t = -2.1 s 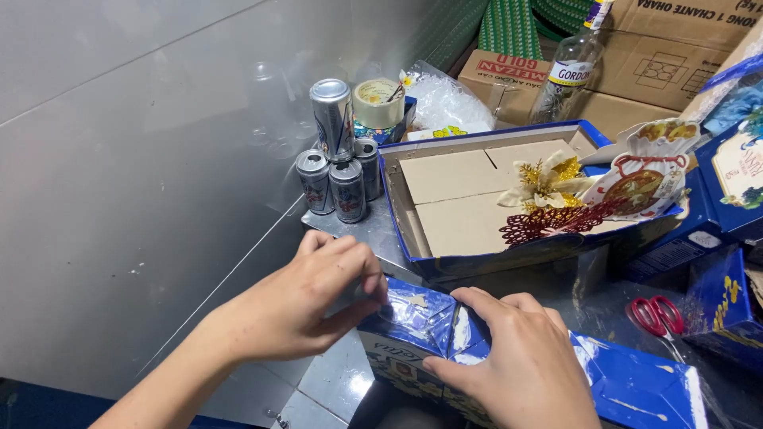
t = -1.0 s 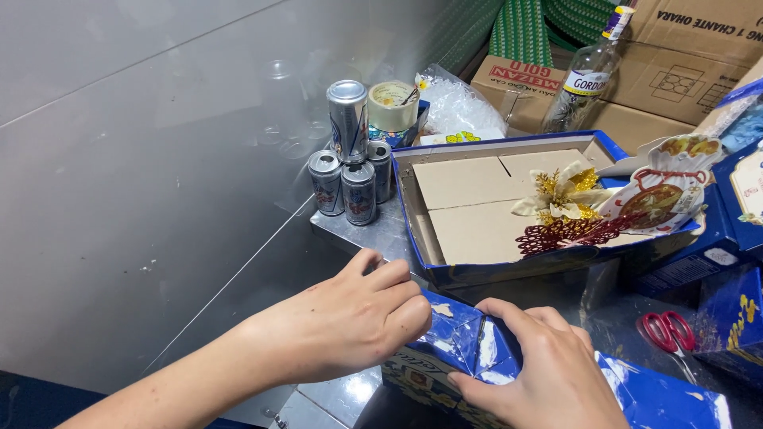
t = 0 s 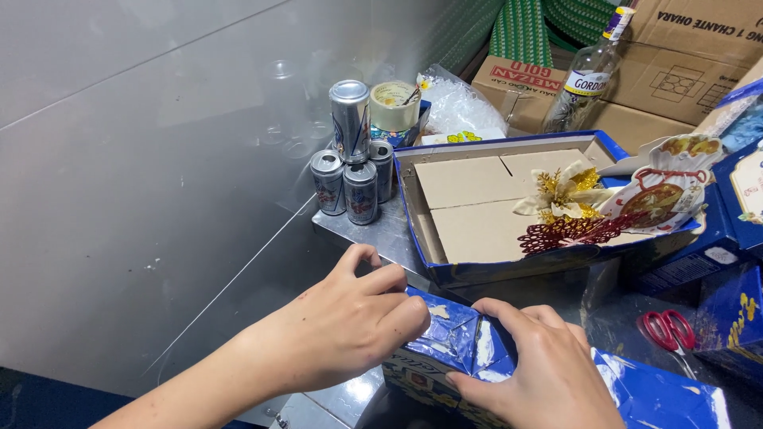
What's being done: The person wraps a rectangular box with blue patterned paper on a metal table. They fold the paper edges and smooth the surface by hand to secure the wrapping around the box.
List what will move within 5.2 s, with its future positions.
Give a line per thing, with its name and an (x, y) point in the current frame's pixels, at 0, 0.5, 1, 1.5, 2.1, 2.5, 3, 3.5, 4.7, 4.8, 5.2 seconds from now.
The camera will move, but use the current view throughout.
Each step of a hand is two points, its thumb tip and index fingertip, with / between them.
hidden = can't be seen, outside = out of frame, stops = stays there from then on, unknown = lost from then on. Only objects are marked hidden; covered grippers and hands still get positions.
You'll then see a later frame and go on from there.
left hand: (399, 310)/(401, 329) (374, 326)/(379, 319) (389, 300)/(373, 293) (400, 298)/(392, 308) (335, 250)/(317, 251) (388, 316)/(378, 307) (398, 347)/(392, 346) (378, 337)/(381, 329) (405, 314)/(403, 305) (408, 339)/(405, 317) (422, 319)/(419, 332)

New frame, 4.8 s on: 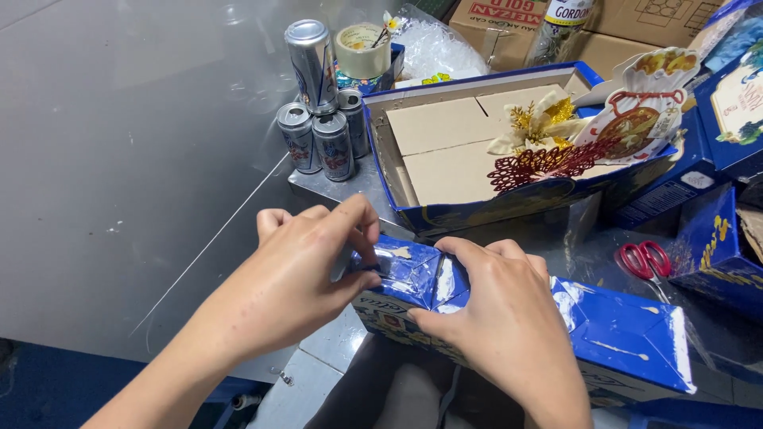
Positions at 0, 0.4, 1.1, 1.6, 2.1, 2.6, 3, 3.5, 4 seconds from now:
left hand: (373, 276)/(367, 254) (387, 256)/(382, 267) (387, 279)/(366, 259) (370, 266)/(372, 268) (400, 285)/(383, 282) (396, 291)/(392, 265) (393, 273)/(375, 262) (405, 245)/(375, 230) (422, 270)/(415, 280)
right hand: (412, 317)/(436, 245) (417, 317)/(441, 245) (415, 318)/(439, 247) (418, 320)/(440, 247) (429, 322)/(438, 251) (415, 321)/(438, 248) (419, 324)/(443, 249) (416, 324)/(438, 250) (426, 322)/(438, 250)

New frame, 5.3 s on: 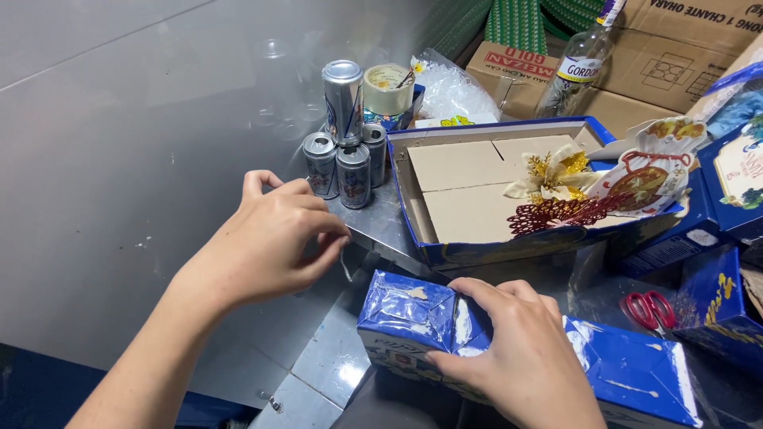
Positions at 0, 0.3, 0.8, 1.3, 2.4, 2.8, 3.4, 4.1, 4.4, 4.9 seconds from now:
blue patterned rectangular box: (472, 334) (473, 332) (473, 334) (472, 336) (472, 337) (472, 338) (480, 347) (467, 333) stops
left hand: (344, 245)/(339, 249) (342, 234)/(306, 264) (431, 360)/(425, 322) (423, 329)/(416, 305) (378, 254)/(392, 249) (424, 312)/(429, 300) (444, 304)/(453, 326) (407, 291)/(417, 316) (364, 264)/(385, 273) (346, 263)/(364, 262)
right hand: (434, 361)/(450, 284) (435, 359)/(452, 284) (438, 363)/(446, 290) (434, 362)/(444, 288) (436, 369)/(450, 290) (437, 367)/(447, 291) (447, 364)/(442, 309) (445, 358)/(450, 287) stops

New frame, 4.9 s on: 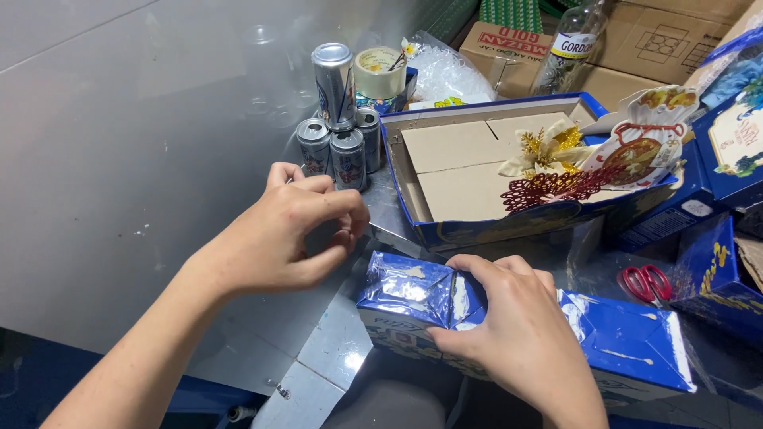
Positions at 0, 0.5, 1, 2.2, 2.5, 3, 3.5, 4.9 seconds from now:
left hand: (340, 241)/(357, 240) (414, 260)/(442, 261) (409, 287)/(425, 259) (309, 233)/(315, 222) (361, 273)/(368, 260) (365, 271)/(364, 265) (369, 263)/(372, 255) (337, 279)/(358, 295)
right hand: (433, 337)/(448, 266) (441, 338)/(450, 265) (433, 339)/(447, 265) (432, 338)/(450, 265) (431, 340)/(449, 265) (428, 343)/(447, 268) (429, 342)/(443, 272) (431, 353)/(441, 276)

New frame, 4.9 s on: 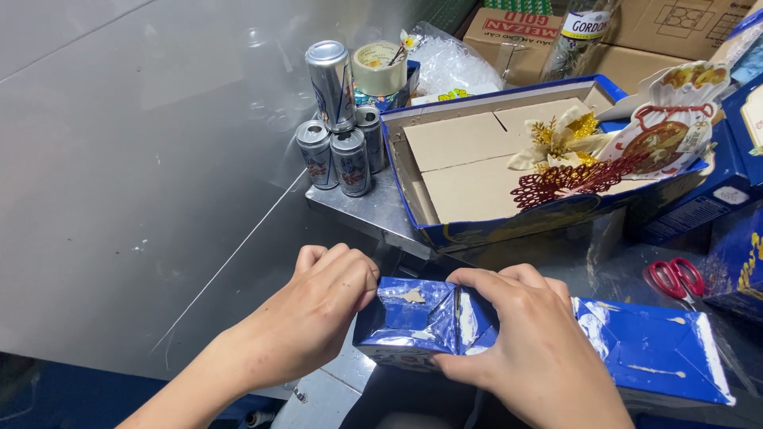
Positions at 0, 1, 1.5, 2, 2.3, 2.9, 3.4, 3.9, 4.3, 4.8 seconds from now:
blue patterned rectangular box: (477, 329) (477, 310) (477, 311) (479, 311) (483, 327) (492, 298) (520, 339) (476, 325) (469, 370) (457, 367)
left hand: (335, 293)/(356, 310) (325, 258)/(363, 226) (373, 272)/(390, 251) (362, 261)/(365, 229) (377, 377)/(392, 245) (445, 293)/(462, 199) (510, 342)/(505, 245) (498, 367)/(485, 252) (494, 350)/(478, 247) (477, 343)/(464, 242)
right hand: (439, 368)/(447, 283) (438, 338)/(456, 264) (437, 342)/(452, 268) (440, 342)/(458, 267) (447, 357)/(460, 279) (465, 326)/(512, 289) (510, 382)/(562, 299) (499, 298)/(508, 284) (485, 298)/(504, 283) (478, 292)/(520, 280)

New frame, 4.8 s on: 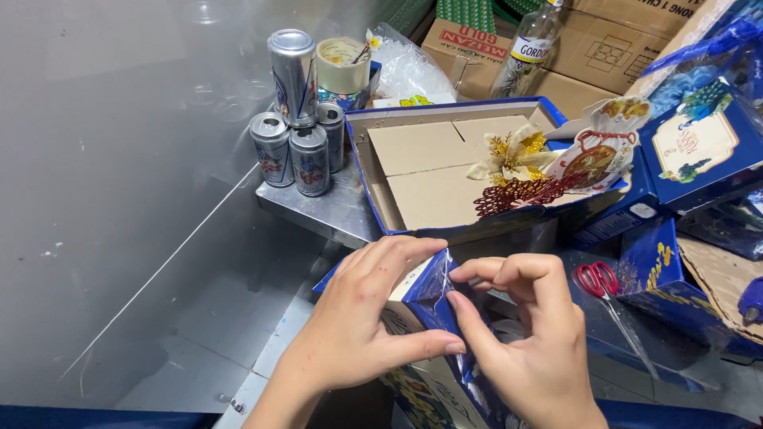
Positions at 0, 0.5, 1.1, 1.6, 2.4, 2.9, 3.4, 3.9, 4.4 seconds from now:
blue patterned rectangular box: (439, 374) (428, 381) (435, 381) (420, 385) (436, 380) (447, 374) stops
left hand: (460, 350)/(444, 249) (442, 348)/(433, 253) (444, 362)/(430, 254) (433, 350)/(428, 255) (440, 366)/(426, 257) (440, 363)/(426, 254) stops
right hand: (456, 298)/(499, 287) (448, 300)/(482, 282) (450, 307)/(499, 304) (439, 304)/(466, 289) (435, 304)/(441, 271) (435, 311)/(435, 262) (439, 312)/(436, 266) (444, 311)/(438, 271) (442, 319)/(449, 282)

